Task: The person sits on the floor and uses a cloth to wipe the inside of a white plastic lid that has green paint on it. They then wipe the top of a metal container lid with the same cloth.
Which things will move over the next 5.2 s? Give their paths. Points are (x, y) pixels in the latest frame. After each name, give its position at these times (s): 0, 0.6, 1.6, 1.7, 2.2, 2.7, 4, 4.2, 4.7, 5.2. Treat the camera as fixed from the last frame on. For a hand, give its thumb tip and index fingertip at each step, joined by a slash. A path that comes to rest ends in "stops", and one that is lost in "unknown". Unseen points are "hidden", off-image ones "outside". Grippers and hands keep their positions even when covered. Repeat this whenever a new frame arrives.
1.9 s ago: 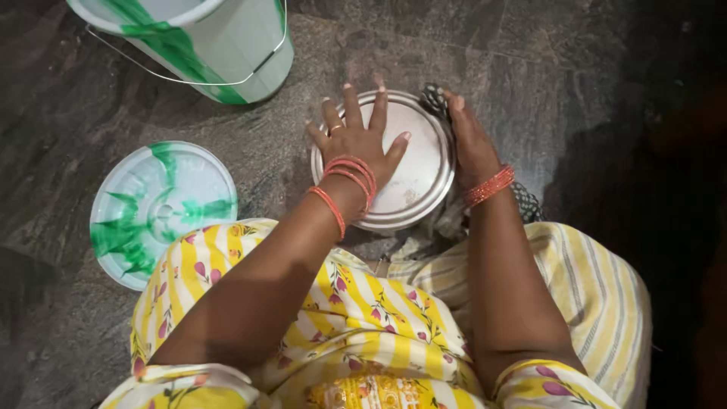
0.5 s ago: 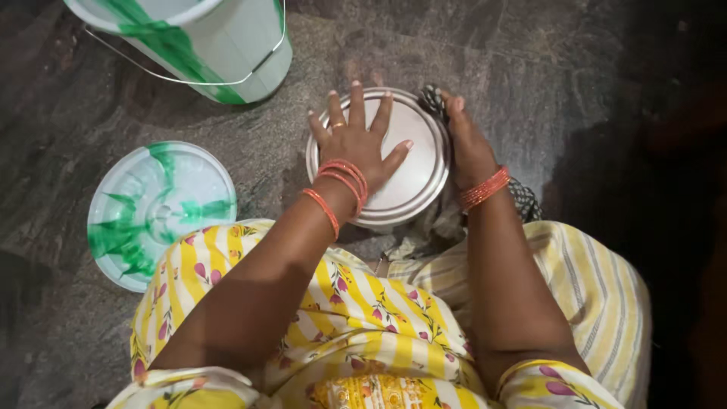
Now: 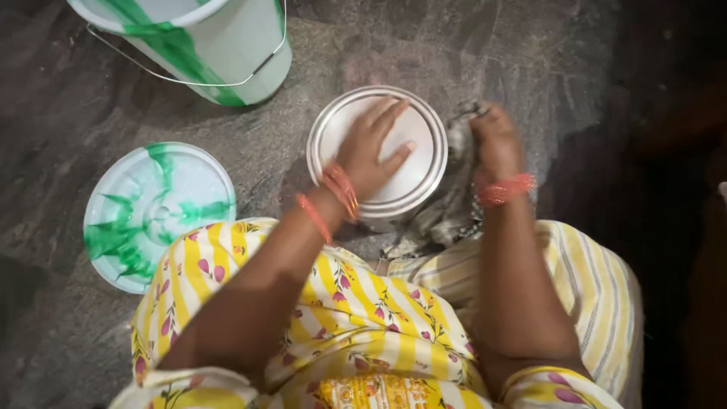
patterned grey and white cloth: (454, 187) (263, 185) (321, 173) (321, 157) (325, 173) (333, 134) (342, 185) (340, 157) (341, 179) (340, 154)
round steel container with lid: (377, 153) (386, 150) (399, 159) (400, 158) (400, 158) (402, 157) (406, 151) (408, 152) (405, 154) (411, 151)
left hand: (418, 149)/(410, 99) (225, 149)/(236, 142) (327, 140)/(336, 146) (327, 122)/(344, 124) (327, 160)/(335, 177) (349, 119)/(360, 125) (366, 154)/(374, 161) (360, 157)/(369, 164) (358, 170)/(367, 177) (377, 144)/(387, 149)
right hand: (472, 119)/(470, 106) (395, 132)/(397, 96) (378, 154)/(393, 113) (379, 155)/(393, 114) (379, 155)/(394, 112) (380, 154)/(395, 112) (369, 150)/(399, 110) (370, 151)/(398, 110) (369, 155)/(398, 113) (372, 149)/(400, 107)

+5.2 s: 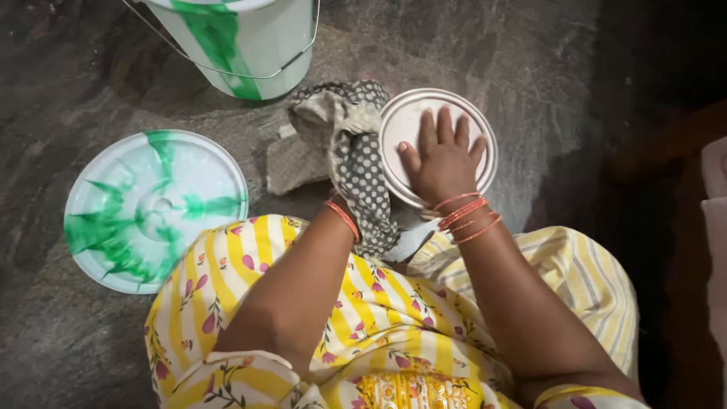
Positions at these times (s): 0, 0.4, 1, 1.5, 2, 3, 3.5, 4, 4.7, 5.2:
patterned grey and white cloth: (346, 153) (350, 163) (355, 150) (374, 118) (318, 165) (313, 157) (317, 157) (377, 161) (497, 172) (489, 156)
round steel container with lid: (436, 152) (445, 153) (447, 150) (447, 154) (446, 156) (436, 157) (437, 156) (464, 142) (435, 151) (428, 154)
left hand: (384, 147)/(391, 152) (350, 189)/(356, 196) (388, 154)/(396, 160) (386, 106)/(384, 116) (340, 124)/(337, 119) (405, 94)/(395, 72) (341, 163)/(334, 158) (394, 141)/(376, 151) (427, 123)/(403, 88) (432, 132)/(415, 88)
right hand: (400, 148)/(428, 111) (419, 160)/(428, 117) (418, 159)/(431, 115) (423, 162)/(429, 118) (411, 153)/(435, 108) (434, 159)/(463, 127) (436, 158)/(463, 124) (424, 197)/(453, 127) (515, 159)/(513, 133) (447, 122)/(459, 86)

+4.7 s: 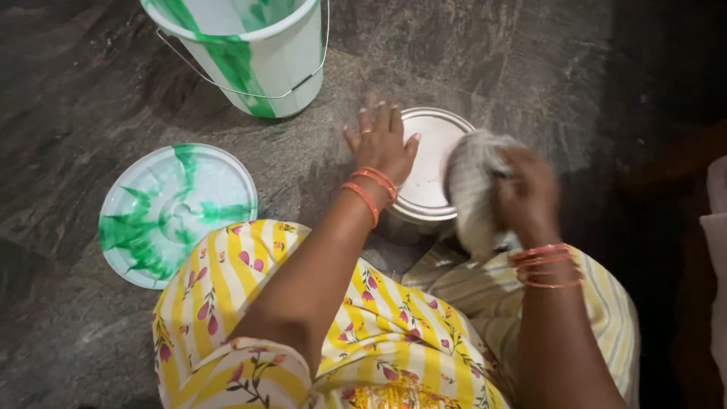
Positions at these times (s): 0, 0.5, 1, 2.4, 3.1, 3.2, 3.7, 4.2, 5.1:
patterned grey and white cloth: (479, 187) (470, 172) (467, 183) (469, 181) (458, 181) (456, 182) (453, 189) (454, 187) (441, 191)
round steel container with lid: (426, 167) (420, 170) (420, 171) (423, 169) (419, 166) (416, 168) (409, 174) stops
left hand: (417, 140)/(395, 108) (422, 149)/(405, 108) (413, 148)/(409, 109) (422, 147)/(411, 106) (430, 136)/(424, 100) (433, 126)/(420, 100) (429, 117)/(428, 111) (412, 126)/(395, 110) (417, 125)/(405, 111)
right hand: (503, 175)/(500, 150) (436, 139)/(446, 105) (436, 180)/(448, 145) (442, 176)/(462, 145) (447, 142)/(469, 113) (441, 159)/(464, 128) (442, 141)/(460, 113) (434, 201)/(452, 168) (419, 207)/(440, 173)

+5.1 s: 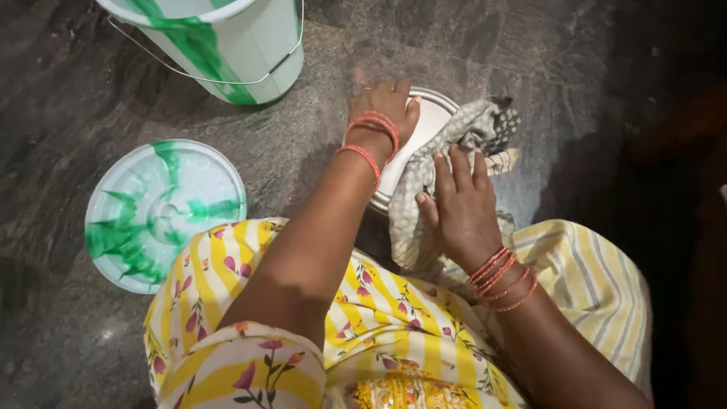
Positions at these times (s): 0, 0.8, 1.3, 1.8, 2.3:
patterned grey and white cloth: (443, 176) (443, 175) (446, 165) (441, 173) (438, 159)
left hand: (415, 102)/(402, 87) (403, 80)/(392, 83) (399, 117)/(389, 84) (403, 106)/(383, 75) (398, 103)/(405, 74)
right hand: (421, 192)/(442, 155) (422, 201)/(432, 162) (422, 132)/(433, 97) (424, 200)/(433, 161) (425, 116)/(437, 79)

